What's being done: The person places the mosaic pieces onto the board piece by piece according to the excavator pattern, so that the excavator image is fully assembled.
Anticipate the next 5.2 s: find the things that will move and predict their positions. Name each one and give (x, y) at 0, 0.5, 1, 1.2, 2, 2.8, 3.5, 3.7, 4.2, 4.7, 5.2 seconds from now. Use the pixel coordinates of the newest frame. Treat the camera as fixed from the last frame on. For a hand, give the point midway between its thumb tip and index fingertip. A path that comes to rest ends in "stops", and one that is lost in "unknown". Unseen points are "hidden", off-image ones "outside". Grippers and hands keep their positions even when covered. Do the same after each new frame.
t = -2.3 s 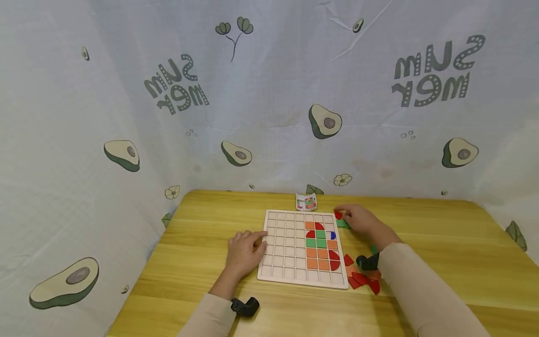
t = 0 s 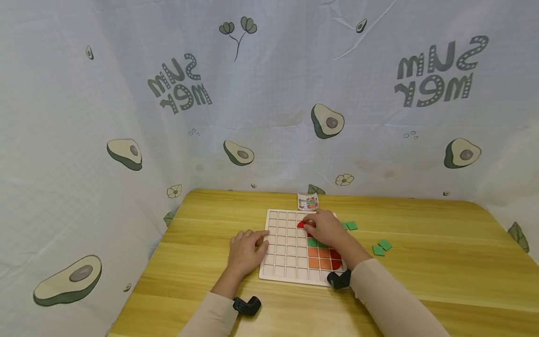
green square tile: (344, 226) (344, 226) (343, 226) (343, 226) (337, 228) (310, 236) (307, 231) (304, 233) stops
right hand: (314, 226) (344, 219) (354, 228) (355, 229) (348, 232) (321, 239) (317, 235) (315, 235) (311, 235) (312, 235) (319, 233)

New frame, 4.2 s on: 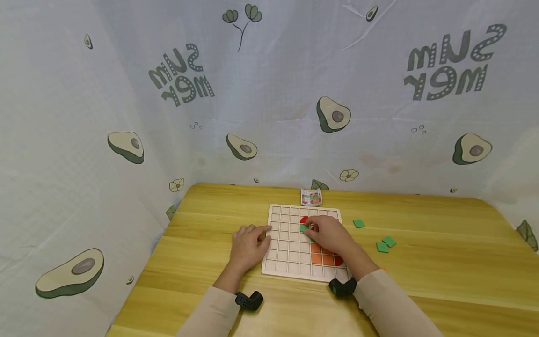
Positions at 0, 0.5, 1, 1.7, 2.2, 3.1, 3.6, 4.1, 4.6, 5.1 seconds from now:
green square tile: (359, 223) (359, 223) (359, 223) (359, 223) (358, 225) (324, 229) (305, 237) stops
right hand: (315, 231) (316, 231) (323, 230) (379, 224) (372, 228) (336, 234) (317, 241) (317, 241) (334, 234) (363, 252)

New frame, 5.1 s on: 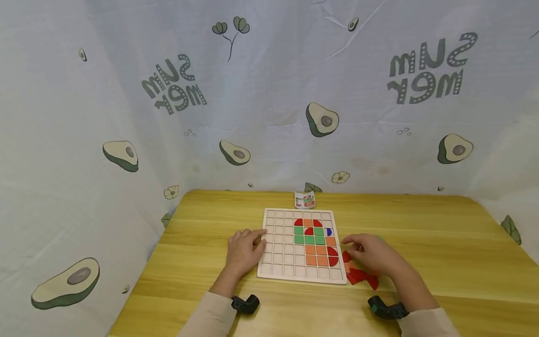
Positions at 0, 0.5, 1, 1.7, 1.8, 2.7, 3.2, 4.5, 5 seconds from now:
red quarter-circle tile: (346, 256) (348, 254) (345, 247) (302, 249) stops
red quarter-circle tile: (355, 273) (355, 273) (355, 273) hidden hidden hidden hidden (342, 266) (304, 263)
right hand: (355, 251) (359, 258) (355, 252) (312, 255) (311, 254) (325, 256) (355, 267) (351, 274) (315, 268)

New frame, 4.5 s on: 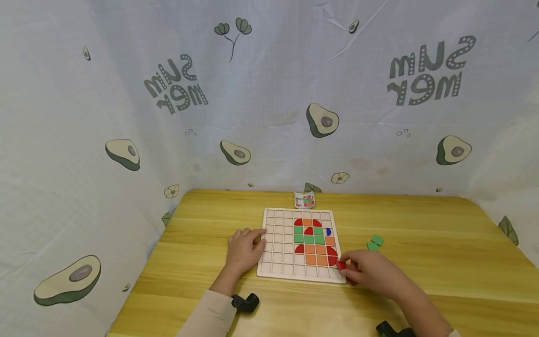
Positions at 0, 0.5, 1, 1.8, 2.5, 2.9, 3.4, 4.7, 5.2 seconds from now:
red quarter-circle tile: (341, 265) (304, 262) (298, 257) stops
orange square tile: (372, 270) (372, 270) (372, 270) (372, 270) (372, 269) (372, 269) (371, 266) (360, 259) (330, 250)
right hand: (350, 273) (315, 268) (308, 263) (314, 262) (375, 265) (385, 273) (382, 270) (371, 264) (341, 255)

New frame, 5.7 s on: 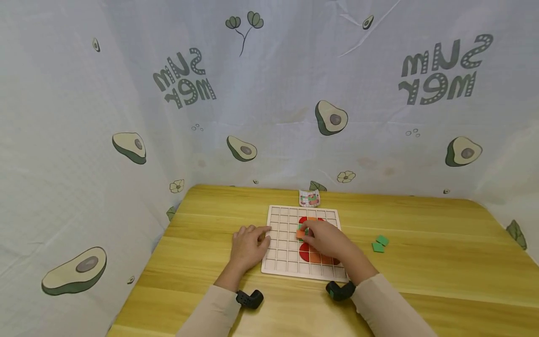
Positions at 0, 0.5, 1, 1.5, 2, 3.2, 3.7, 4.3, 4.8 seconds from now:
orange square tile: (301, 235) (293, 228) stops
green square tile: (382, 241) (382, 241) (382, 241) (383, 240) (383, 240) (363, 234) (336, 235) (311, 237) (299, 239)
right hand: (311, 238) (304, 229) (340, 231) (394, 240) (398, 244) (376, 242) (348, 242) (319, 243) (311, 243)

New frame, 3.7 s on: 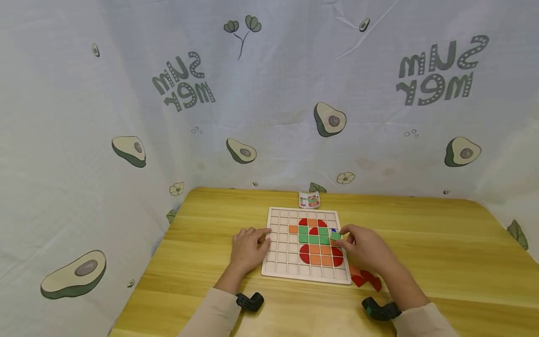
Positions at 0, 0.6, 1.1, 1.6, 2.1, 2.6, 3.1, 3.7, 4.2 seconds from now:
green square tile: (336, 236) (311, 238) (298, 240) (293, 236) (289, 231) (284, 230) stops
right hand: (348, 243) (319, 244) (311, 245) (305, 240) (301, 235) (295, 233) (294, 232) (322, 234) (371, 264)

